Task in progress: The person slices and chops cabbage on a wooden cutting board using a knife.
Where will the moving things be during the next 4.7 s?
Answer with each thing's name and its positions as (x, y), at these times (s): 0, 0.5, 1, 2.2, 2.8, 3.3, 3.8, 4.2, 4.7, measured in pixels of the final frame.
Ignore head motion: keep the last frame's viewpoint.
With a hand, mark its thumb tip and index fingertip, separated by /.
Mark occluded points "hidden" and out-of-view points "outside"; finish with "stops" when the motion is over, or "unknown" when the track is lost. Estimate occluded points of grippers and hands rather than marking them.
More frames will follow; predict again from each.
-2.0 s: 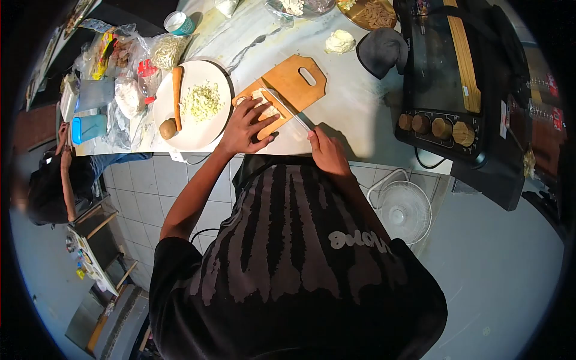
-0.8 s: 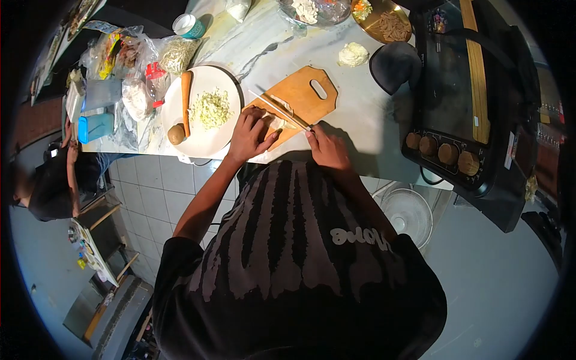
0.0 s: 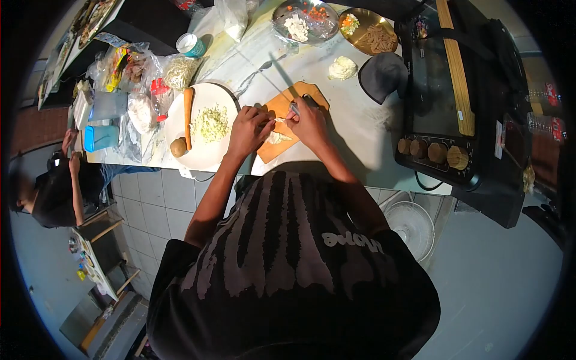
large kitchen knife: (282, 92) (278, 80) (300, 105) (295, 119) stops
left hand: (272, 121)/(272, 113) (272, 121)/(276, 109) (283, 118)/(283, 110) (283, 113)/(282, 108) (284, 113)/(279, 109) (282, 114)/(281, 110) (280, 115)/(277, 109) stops
right hand: (288, 114)/(293, 106) (289, 106)/(293, 95) (318, 133)/(316, 119) (320, 155)/(312, 134) (316, 152)/(310, 134) stops

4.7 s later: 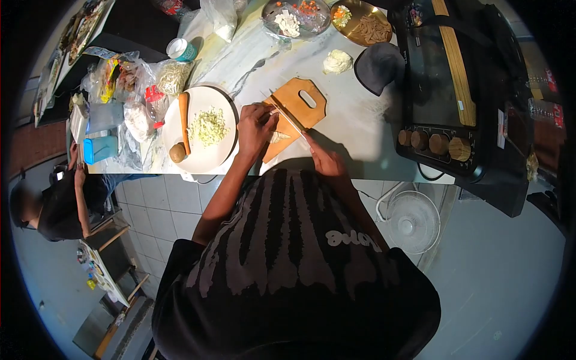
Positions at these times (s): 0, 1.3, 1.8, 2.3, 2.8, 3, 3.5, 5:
right hand: (312, 149)/(306, 130) (311, 150)/(305, 133) (314, 151)/(307, 132) (311, 152)/(304, 134) (310, 154)/(305, 135) (310, 153)/(306, 136) (300, 156)/(297, 138) (295, 157)/(296, 138)

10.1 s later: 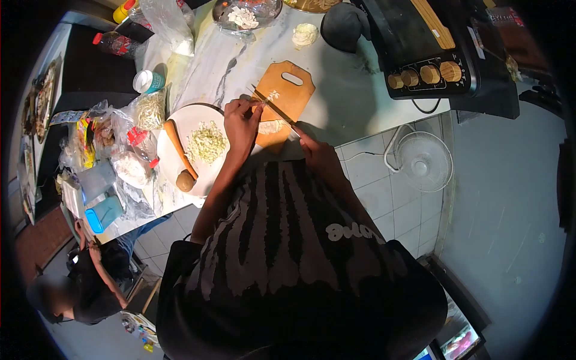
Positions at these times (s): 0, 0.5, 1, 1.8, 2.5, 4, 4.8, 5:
large kitchen knife: (277, 111) (278, 108) (274, 111) (289, 101) (292, 109) (263, 119) (289, 88) (292, 94)
small bunch of cabbage strips: (256, 103) (257, 102) (256, 103) (276, 93) (274, 94) stops
left hand: (261, 104)/(257, 101) (260, 107)/(257, 102) (260, 108)/(258, 104) (264, 105)/(263, 95) (284, 117)/(277, 92) (259, 146)/(247, 143) (256, 112)/(244, 112) (266, 104)/(255, 101)
right hand: (301, 140)/(295, 125) (302, 139)/(296, 123) (299, 139)/(293, 124) (319, 128)/(314, 115) (324, 130)/(318, 116) (297, 120)/(298, 122) (320, 107)/(311, 95) (322, 114)/(313, 99)

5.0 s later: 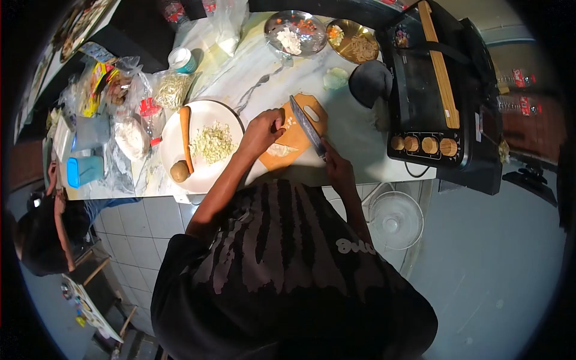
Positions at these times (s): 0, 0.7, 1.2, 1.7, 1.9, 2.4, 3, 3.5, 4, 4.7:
large kitchen knife: (308, 127) (284, 137) (234, 155) (244, 145) (238, 149) (287, 124) (279, 131) (281, 113) (314, 119) (293, 125)
small bunch of cabbage strips: (290, 122) (271, 124) (213, 146) hidden hidden hidden hidden hidden hidden hidden
left hand: (284, 128)/(275, 121) (268, 124)/(268, 117) (232, 163)/(218, 142) (237, 158)/(225, 135) (231, 160)/(215, 140) (270, 130)/(258, 124) (247, 115)/(248, 111) (219, 137)/(216, 122) (268, 152)/(274, 145) (276, 152)/(277, 142)
right hand: (327, 153)/(324, 138) (307, 157)/(302, 143) (259, 161)/(250, 149) (273, 157)/(264, 143) (266, 158)/(257, 146) (310, 149)/(309, 136) (300, 154)/(299, 139) (304, 142)/(305, 136) (318, 153)/(321, 146) (292, 164)/(301, 154)

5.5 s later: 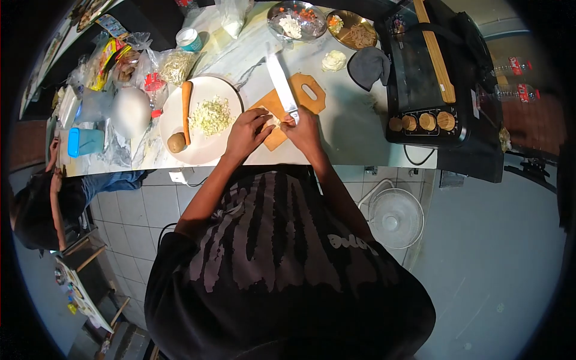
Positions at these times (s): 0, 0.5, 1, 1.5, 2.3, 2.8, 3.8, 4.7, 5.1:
large kitchen knife: (282, 87) (281, 82) (289, 89) (293, 99) (277, 119) (276, 119) (278, 119) (283, 125) (283, 126)
left hand: (271, 126)/(270, 115) (272, 127)/(270, 111) (274, 124)/(270, 112) (275, 124)/(270, 111) (256, 107)/(262, 98) (254, 108)/(264, 98) (257, 99)/(265, 85) (294, 94)/(288, 75) (291, 94)/(288, 75)
right hand: (284, 120)/(291, 113) (277, 125)/(285, 118) (285, 129)/(292, 117) (293, 133)/(304, 123) (307, 148)/(298, 132) (304, 150)/(297, 133) (304, 148)/(298, 133) (305, 148)/(298, 133) (304, 153)/(296, 135)

